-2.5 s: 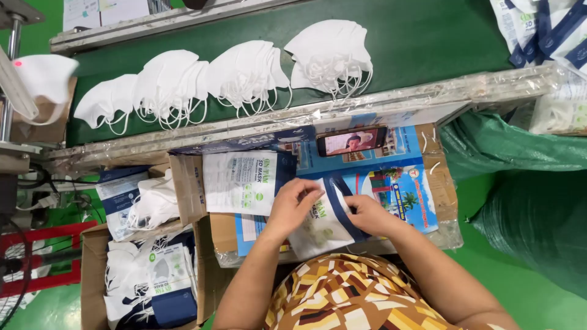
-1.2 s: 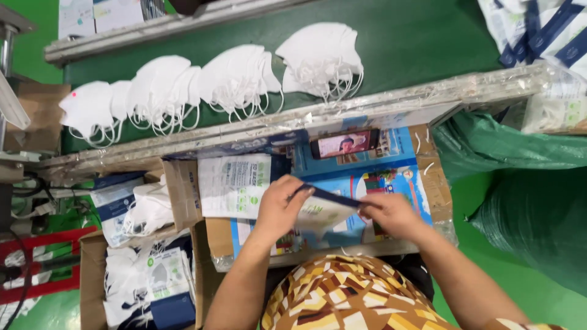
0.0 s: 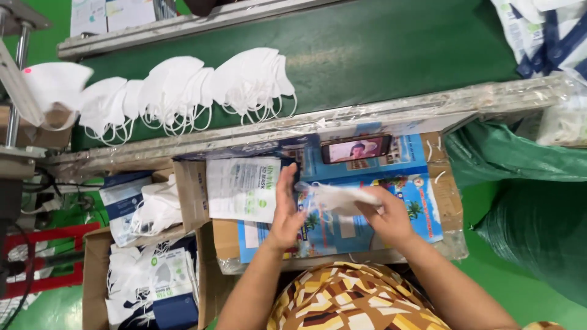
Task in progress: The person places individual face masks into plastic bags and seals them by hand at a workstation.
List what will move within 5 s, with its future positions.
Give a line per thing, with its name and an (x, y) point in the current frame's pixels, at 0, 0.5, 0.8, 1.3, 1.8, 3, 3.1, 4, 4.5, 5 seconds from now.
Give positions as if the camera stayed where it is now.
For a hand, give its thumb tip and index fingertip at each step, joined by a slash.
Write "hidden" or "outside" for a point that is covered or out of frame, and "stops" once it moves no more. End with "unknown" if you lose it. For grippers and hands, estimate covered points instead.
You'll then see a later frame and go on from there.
stack of white masks: (344, 198) (338, 200) (334, 210) (456, 253) (338, 219) (342, 224) (342, 224) hidden hidden hidden
white and navy mask bag: (249, 189) (249, 189) (249, 189) (245, 186) (251, 190) (325, 221) (325, 223) (370, 167) hidden hidden
stack of white masks: (252, 80) (252, 80) (252, 80) (252, 80) (252, 80) (252, 80) (252, 80) (252, 80) (337, 50) (345, 198)
left hand: (312, 210)/(296, 167) (332, 214)/(332, 177) (320, 212)/(333, 188) (282, 196)/(275, 180) (289, 188)/(282, 191) (323, 197)/(323, 197) (325, 198)/(323, 197) (317, 162)/(313, 148) (322, 75)/(322, 55) (322, 216)/(308, 165)
right hand: (357, 207)/(358, 190) (339, 218)/(343, 194) (337, 221)/(333, 198) (390, 220)/(377, 218) (353, 227)/(344, 214) (348, 230)/(339, 221) (349, 227)/(340, 217) (422, 188)/(418, 184) (416, 188)/(411, 175) (352, 209)/(353, 183)

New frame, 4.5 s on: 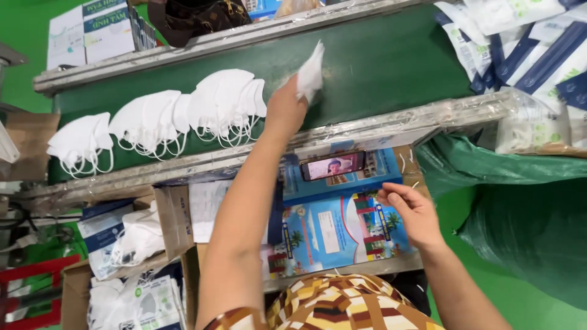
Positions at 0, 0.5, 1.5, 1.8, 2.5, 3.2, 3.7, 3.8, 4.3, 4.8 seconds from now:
stack of white masks: (309, 73) (325, 212) (363, 198) (310, 264) (322, 225) (327, 221) hidden hidden hidden hidden
white and navy mask bag: (211, 209) (211, 209) (233, 210) (238, 210) (283, 198) (312, 247) (319, 245) (322, 242) (352, 196) (501, 66)
stack of white masks: (227, 102) (227, 102) (227, 102) (227, 102) (227, 102) (227, 102) (227, 102) (227, 102) (227, 102) (314, 74)
left hand: (297, 97)/(295, 79) (303, 231)/(287, 182) (275, 217)/(274, 207) (282, 207)/(276, 208) (301, 216)/(295, 217) (305, 213)/(304, 211) (319, 227)/(317, 223) (323, 227)/(319, 222) (321, 172)/(317, 160) (317, 94)/(317, 74)
right hand: (391, 197)/(386, 186) (333, 222)/(332, 197) (370, 196)/(367, 197) (327, 254)/(320, 241) (322, 227)/(321, 212) (330, 233)/(327, 217) (332, 237)/(323, 216) (330, 231)/(324, 219) (392, 204)/(390, 202) (394, 199)/(387, 191)

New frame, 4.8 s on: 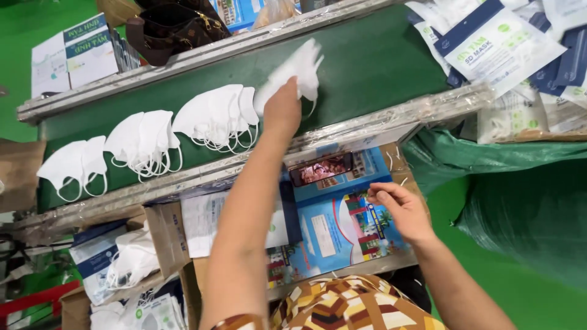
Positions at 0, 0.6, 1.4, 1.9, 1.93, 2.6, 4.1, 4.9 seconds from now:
stack of white masks: (292, 78) (320, 214) (420, 262) (338, 210) (340, 215) (344, 202) (325, 212) hidden
white and navy mask bag: (216, 223) (216, 223) (229, 217) (231, 216) (231, 216) (260, 208) (282, 226) (309, 250)
left hand: (296, 98)/(295, 78) (311, 231)/(299, 184) (291, 218)/(281, 204) (292, 214)/(288, 210) (292, 213)/(288, 209) (297, 221)/(291, 206) (311, 225)/(308, 220) (319, 229)/(317, 224)
right hand: (381, 196)/(374, 187) (328, 233)/(332, 189) (378, 231)/(364, 223) (351, 221)/(337, 200) (355, 225)/(341, 206) (352, 204)/(349, 189) (323, 233)/(317, 227) (328, 231)/(322, 216)

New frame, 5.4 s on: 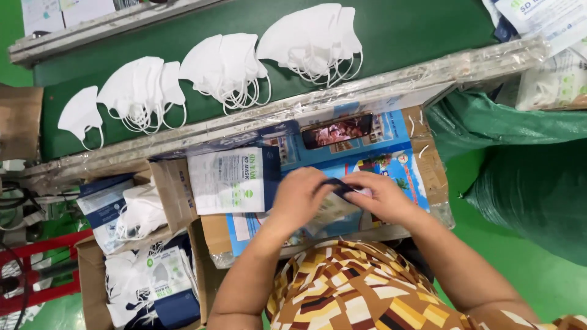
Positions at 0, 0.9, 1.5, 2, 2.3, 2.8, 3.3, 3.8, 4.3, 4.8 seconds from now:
white and navy mask bag: (332, 204) (355, 197) (369, 182) (406, 145) outside stops
stack of white masks: (310, 40) (310, 40) (310, 40) (310, 40) (308, 31) (337, 160) (327, 180) (363, 165) (307, 204) (334, 188)
white and navy mask bag: (234, 180) (234, 180) (234, 180) (234, 180) (234, 180) (234, 180) (234, 180) (236, 178) (267, 172) (285, 182)
left hand: (334, 189)/(329, 185) (346, 187)/(348, 179) (348, 172)/(347, 166) (344, 126)/(345, 106) (340, 58)/(310, 21) (320, 177)/(312, 139) (321, 192)/(325, 153) (272, 183)/(265, 167) (303, 190)/(301, 184) (315, 194)/(310, 194)
right hand: (349, 198)/(342, 188) (366, 188)/(359, 182) (384, 184)/(381, 177) (447, 153)/(439, 144) (485, 121)/(477, 108) (352, 167)/(348, 145) (323, 194)/(323, 172) (380, 171)/(372, 164) (316, 203)/(314, 181) (333, 195)/(327, 185)

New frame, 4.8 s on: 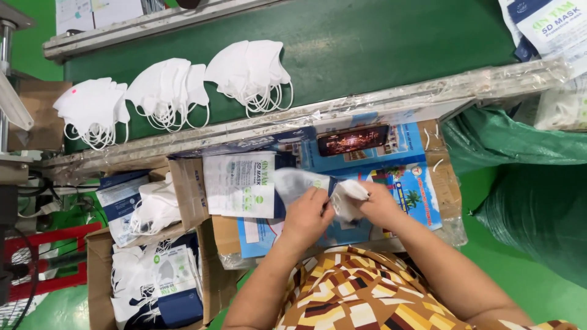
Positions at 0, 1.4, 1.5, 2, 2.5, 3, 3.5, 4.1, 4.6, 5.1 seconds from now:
white and navy mask bag: (303, 188) (336, 215) (339, 214) outside (554, 21) stops
stack of white masks: (249, 71) (249, 71) (249, 71) (339, 45) (355, 139) (352, 192) (353, 201) (382, 174) (327, 232) (339, 191)
white and navy mask bag: (242, 185) (242, 185) (242, 185) (242, 185) (242, 185) (242, 185) (242, 185) (246, 181) (251, 181) (320, 182)
left hand: (331, 202)/(326, 202) (332, 199)/(332, 196) (331, 196)/(328, 194) (376, 79)/(342, 35) (341, 158)/(346, 146) (335, 208)/(342, 178) (345, 207)/(350, 168) (288, 191)/(281, 175) (292, 182)/(289, 181) (317, 196)/(310, 186)
right hand: (347, 206)/(342, 195) (350, 205)/(347, 198) (351, 204)/(356, 203) (464, 153)/(462, 139) (391, 167)/(402, 118) (355, 204)/(377, 161) (344, 214)/(346, 197) (389, 174)/(388, 171) (337, 224)/(328, 207) (340, 194)/(339, 184)

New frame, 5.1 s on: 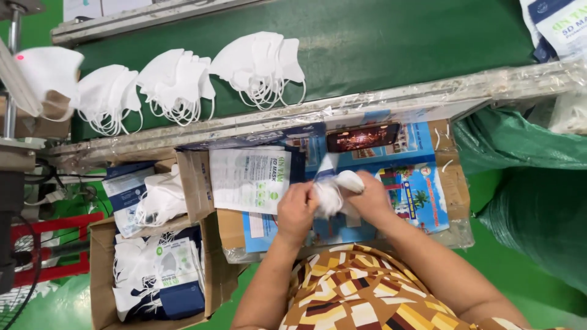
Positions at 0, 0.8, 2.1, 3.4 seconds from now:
stack of white masks: (339, 190) (351, 194) hidden hidden
white and navy mask bag: (323, 179) (326, 198) (341, 215) (567, 24)
stack of white masks: (258, 64) (258, 64) (258, 64) (350, 184)
left hand: (317, 194)/(311, 183) (326, 185)/(309, 162) (341, 202)/(340, 197) (332, 192)/(330, 164)
right hand: (340, 192)/(340, 182) (346, 199)/(343, 190) (351, 204)/(346, 197) (358, 186)/(360, 161)

